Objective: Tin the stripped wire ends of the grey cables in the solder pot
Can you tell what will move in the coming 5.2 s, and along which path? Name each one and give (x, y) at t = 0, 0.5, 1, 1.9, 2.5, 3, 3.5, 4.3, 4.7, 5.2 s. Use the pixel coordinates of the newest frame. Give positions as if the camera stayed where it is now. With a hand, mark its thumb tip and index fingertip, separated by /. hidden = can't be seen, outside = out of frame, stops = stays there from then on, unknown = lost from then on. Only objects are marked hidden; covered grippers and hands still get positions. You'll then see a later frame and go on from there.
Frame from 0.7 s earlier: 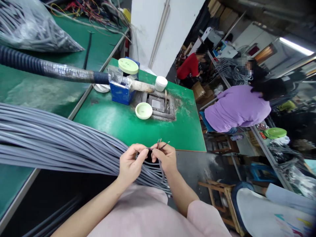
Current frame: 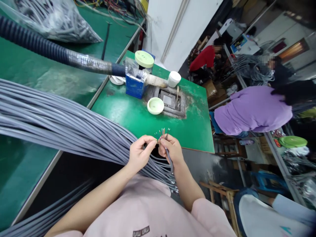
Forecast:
grey cable with stripped wires: (169, 158) (171, 158) (166, 147) (182, 131) (179, 130) (186, 125) (185, 125) (185, 129) (166, 146) (165, 151)
left hand: (155, 141)/(156, 143) (157, 140)/(155, 142) (148, 137)/(148, 138) (142, 131)/(143, 126) (141, 131)/(143, 127) (141, 131)/(142, 127) (141, 131)/(143, 128) (142, 130)/(143, 127) (165, 145)/(163, 148) (165, 146)/(163, 148)
right hand: (160, 139)/(159, 142) (162, 141)/(163, 141) (155, 138)/(156, 139) (163, 105)/(167, 104) (158, 106)/(157, 105) (171, 98)/(171, 96) (174, 100)/(173, 99) (169, 104)/(173, 103) (155, 133)/(156, 133) (163, 154)/(165, 161)

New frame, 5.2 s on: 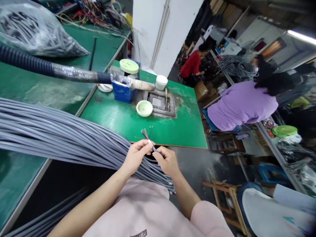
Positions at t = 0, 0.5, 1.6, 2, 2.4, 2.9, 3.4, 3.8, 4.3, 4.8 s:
grey cable with stripped wires: (155, 149) (151, 154) (150, 158) (150, 158) (150, 157) (154, 163) (153, 163) (152, 164) (151, 166) (150, 167)
left hand: (153, 144)/(153, 147) (153, 144)/(150, 153) (154, 146)/(153, 156) (154, 146)/(154, 155) (151, 144)/(153, 154) (156, 148)/(151, 161) (154, 146)/(152, 159) (151, 146)/(155, 157) (147, 146)/(156, 156) (145, 146)/(156, 156)
right hand: (153, 153)/(156, 159) (149, 159)/(155, 166) (146, 160)/(149, 169) (147, 159)/(147, 168) (146, 159)/(146, 168) (151, 157)/(147, 171) (151, 159)/(149, 174) (151, 160)/(148, 174) (149, 161)/(146, 176) (149, 162)/(145, 177)

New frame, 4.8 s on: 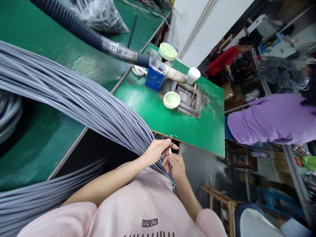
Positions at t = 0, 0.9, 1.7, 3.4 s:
grey cable with stripped wires: (170, 159) (170, 160) (170, 159) (187, 167)
left hand: (173, 139)/(177, 151) (171, 138)/(176, 151) (174, 140)/(169, 156) (184, 155)/(182, 157)
right hand: (169, 154)/(161, 166) (169, 155)/(160, 167) (169, 154)/(162, 167) (189, 165)/(178, 168)

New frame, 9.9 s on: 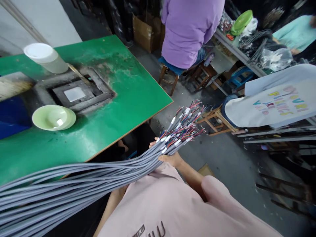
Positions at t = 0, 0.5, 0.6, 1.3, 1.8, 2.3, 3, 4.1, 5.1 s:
bundle of grey cables: (74, 186) (78, 185) (79, 185) (74, 190) (66, 198) hidden hidden hidden hidden
grey cable with stripped wires: hidden hidden hidden hidden hidden (159, 136) (132, 136) (125, 175) (123, 175)
grey cable with stripped wires: hidden hidden hidden hidden hidden (152, 149) (125, 161) (74, 170) (68, 168)
grey cable with stripped wires: hidden hidden hidden hidden hidden (149, 144) (117, 158) (62, 172) (57, 172)
grey cable with stripped wires: hidden hidden hidden hidden hidden (169, 147) (158, 147) hidden hidden
right hand: (158, 159)/(155, 139) (157, 154)/(154, 141) (157, 154)/(154, 141) (156, 151)/(155, 147) (158, 159)/(161, 161) (158, 165)/(155, 160) (149, 151)/(149, 151) (132, 175)/(136, 181) (131, 176)/(134, 181)

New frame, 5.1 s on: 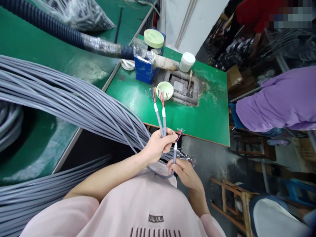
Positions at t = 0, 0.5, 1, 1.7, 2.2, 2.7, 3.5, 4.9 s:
grey cable with stripped wires: (175, 158) (174, 158) (173, 157) (174, 157) (213, 152) (205, 155) (200, 156) (198, 155)
grey cable with stripped wires: (164, 124) (163, 123) (162, 123) (162, 125) (183, 144) (187, 163) (184, 164) (190, 158)
grey cable with stripped wires: (159, 120) (158, 120) (157, 120) (158, 121) (176, 139) (171, 129) (170, 126) (177, 154)
left hand: (180, 135)/(172, 138) (179, 134)/(172, 138) (178, 135)/(171, 138) (177, 136)/(171, 137) (184, 148)/(181, 158) (188, 142)/(185, 142) (190, 141)/(183, 143) (188, 167)/(179, 176)
right hand: (172, 163)/(166, 168) (171, 164)/(165, 168) (170, 163)/(165, 168) (170, 163)/(165, 170) (199, 150)/(195, 151) (190, 151)/(186, 151) (186, 153)/(181, 155) (180, 151)/(179, 148)

